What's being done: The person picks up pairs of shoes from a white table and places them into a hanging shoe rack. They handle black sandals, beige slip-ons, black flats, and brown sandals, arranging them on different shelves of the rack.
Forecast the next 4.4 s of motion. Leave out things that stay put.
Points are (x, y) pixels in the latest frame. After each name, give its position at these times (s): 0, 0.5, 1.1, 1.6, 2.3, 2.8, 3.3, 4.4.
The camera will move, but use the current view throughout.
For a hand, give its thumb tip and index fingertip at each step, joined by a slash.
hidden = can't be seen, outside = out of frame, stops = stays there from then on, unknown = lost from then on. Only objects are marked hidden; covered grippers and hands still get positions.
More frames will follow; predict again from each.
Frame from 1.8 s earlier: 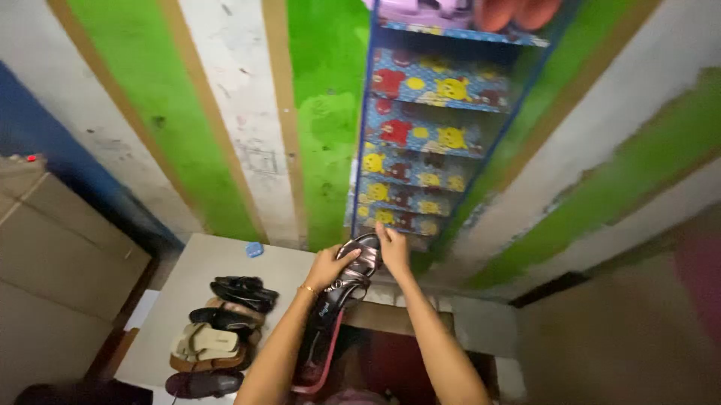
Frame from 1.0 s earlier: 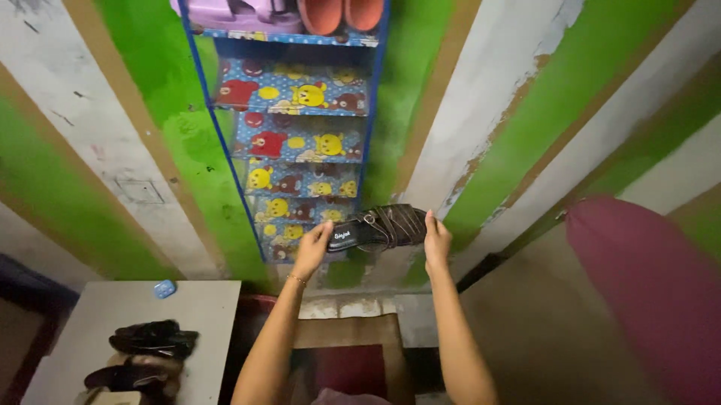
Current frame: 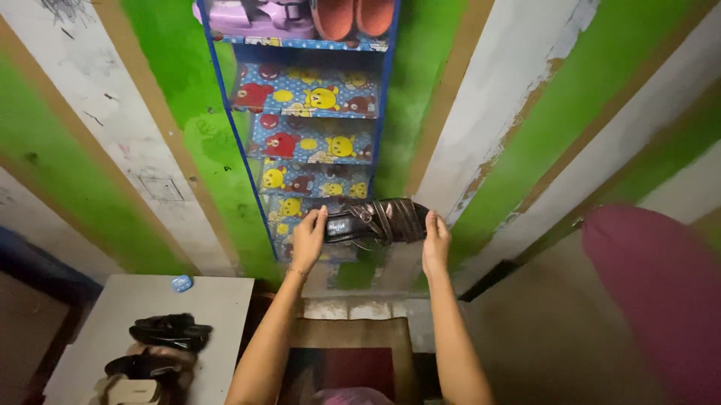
black strappy sandal: (374, 222) (377, 222) (452, 154) (417, 100) (316, 93) (308, 94) stops
left hand: (324, 210)/(329, 219) (350, 224)/(336, 215) (280, 143)/(252, 133) (278, 115)/(227, 100) (275, 119)/(230, 103) (275, 123)/(230, 90) (277, 119)/(240, 94) (289, 129)/(229, 102)
right hand: (432, 213)/(430, 210) (438, 208)/(435, 208) (511, 186)/(496, 187) (483, 107)/(468, 113) (401, 91)/(394, 89) (358, 105)/(379, 90) (358, 106)/(380, 93) (365, 130)/(392, 102)

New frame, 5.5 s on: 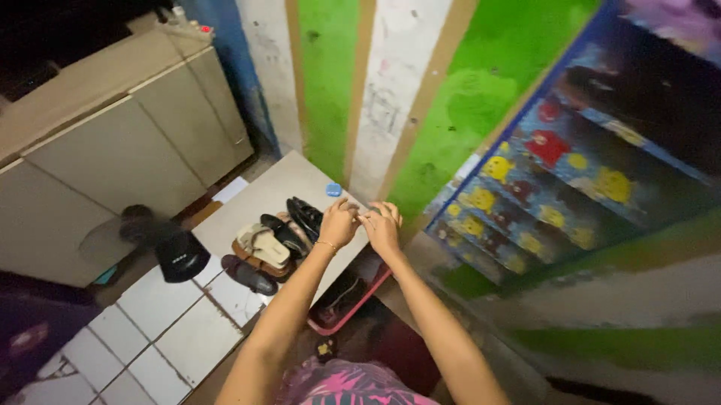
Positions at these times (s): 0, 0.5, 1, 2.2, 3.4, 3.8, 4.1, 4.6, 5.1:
black strappy sandal: (308, 216) (308, 216) (307, 216) (309, 205) (358, 231) (361, 214) (353, 201) (370, 208) (366, 204)
left hand: (360, 223)/(357, 219) (306, 221)/(302, 230) (297, 231)/(288, 223) (309, 220)/(312, 233) (370, 202)/(368, 214) (359, 179)/(361, 194) (339, 172)/(344, 177) (326, 173)/(332, 180) (329, 177)/(333, 181)
right hand: (360, 218)/(362, 217) (336, 226)/(332, 222) (318, 235)/(321, 231) (319, 224)/(316, 217) (371, 189)/(386, 196) (391, 195)/(391, 197) (369, 212)/(375, 199) (395, 210)/(394, 200) (409, 210)/(408, 215)

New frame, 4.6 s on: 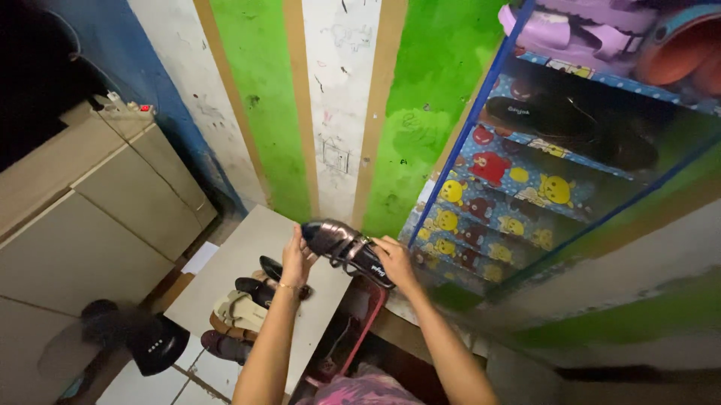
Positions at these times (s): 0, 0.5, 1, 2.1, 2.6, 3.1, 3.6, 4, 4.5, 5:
black strappy sandal: (348, 251) (343, 247) (371, 265) (687, 254) (714, 156) (606, 124) (556, 107) (574, 112) stops
left hand: (296, 226)/(304, 230) (301, 229)/(305, 231) (336, 252)/(334, 260) (482, 144)/(451, 110) (501, 124)/(470, 98) (504, 129)/(477, 101) (502, 132)/(475, 105) (513, 127)/(479, 75) (499, 109)/(473, 84) (497, 108)/(479, 85)
right hand: (373, 248)/(370, 238) (387, 243)/(387, 247) (418, 259)/(419, 263) outside/(701, 324) outside (709, 145)/(694, 147) (671, 121)/(655, 131) (711, 143)/(660, 123) (663, 148)/(648, 132) (632, 144)/(658, 127)

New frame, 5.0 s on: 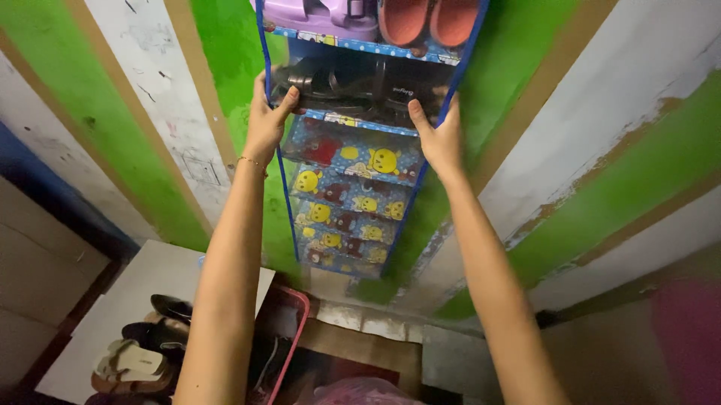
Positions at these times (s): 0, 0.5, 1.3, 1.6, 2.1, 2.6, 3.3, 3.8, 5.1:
beige slip-on sandal: (132, 363) (132, 363) (132, 363) (132, 363) (132, 363) (132, 363) (132, 363) (132, 363) (160, 361)
left hand: (295, 87)/(283, 68) (296, 90)/(285, 71) (306, 123)/(261, 78) (313, 174)/(284, 137) (294, 227)/(281, 194) (264, 241)/(243, 211) (164, 302)/(158, 290) (128, 350)/(128, 352) (169, 374)/(174, 373)
right hand: (413, 103)/(445, 88) (414, 106)/(435, 89) (411, 132)/(450, 121) (363, 174)/(401, 150) (304, 222)/(329, 191) (265, 237)/(279, 213) (189, 272)/(179, 261) (169, 305)/(166, 304) (176, 369)/(175, 346)

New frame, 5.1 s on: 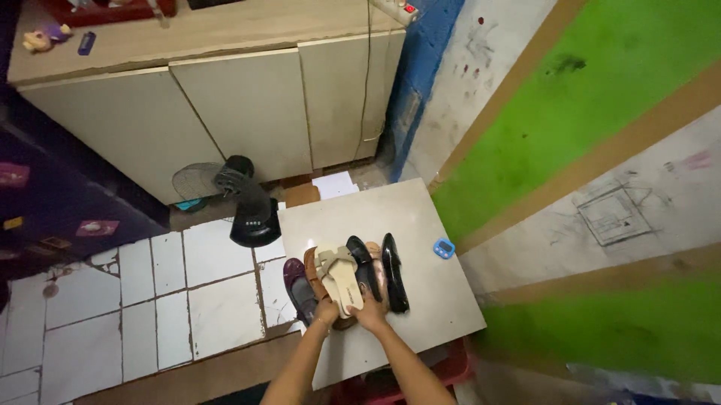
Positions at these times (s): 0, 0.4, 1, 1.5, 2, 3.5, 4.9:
beige slip-on sandal: (341, 281) (339, 280) (360, 283) (365, 280) (378, 279) outside hidden
beige slip-on sandal: (329, 286) (326, 279) (337, 280) (331, 280) (348, 278) (352, 287) (352, 287)
left hand: (337, 299)/(338, 298) (341, 293)/(337, 285) (345, 296)/(339, 309) (335, 311)/(339, 312) (366, 317)/(370, 334) outside outside
right hand: (346, 307)/(359, 285) (346, 309)/(345, 302) (367, 306)/(365, 303) (370, 304)/(377, 308) (379, 308)/(383, 306) outside unknown

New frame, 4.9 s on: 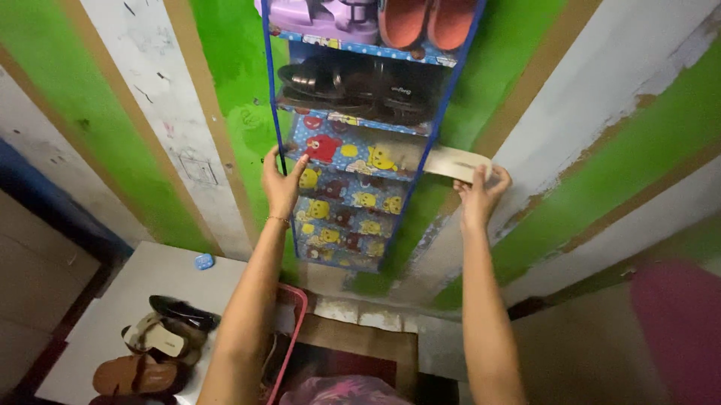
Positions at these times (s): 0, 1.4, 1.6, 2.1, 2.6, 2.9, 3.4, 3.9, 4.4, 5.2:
beige slip-on sandal: (430, 161) (357, 148) stops
beige slip-on sandal: (155, 336) (155, 336) (155, 336) (155, 336) (155, 336) (155, 336) (167, 335) (179, 341) (169, 325) (223, 311)
left hand: (308, 156)/(284, 145) (315, 166)/(297, 152) (306, 181)/(281, 160) (268, 297)/(257, 295) (176, 355)/(168, 363) (150, 354)/(138, 362) (162, 360)/(157, 364) (162, 379)/(161, 389) (152, 342)/(153, 365) (193, 325)/(185, 322)
right hand: (481, 165)/(494, 164) (406, 169)/(418, 168) (404, 183)/(435, 178) (308, 263)/(318, 258) (210, 337)/(213, 323) (184, 348)/(187, 333) (187, 356)/(191, 338) (197, 360)/(201, 352) (193, 313)/(200, 317) (250, 289)/(258, 284)

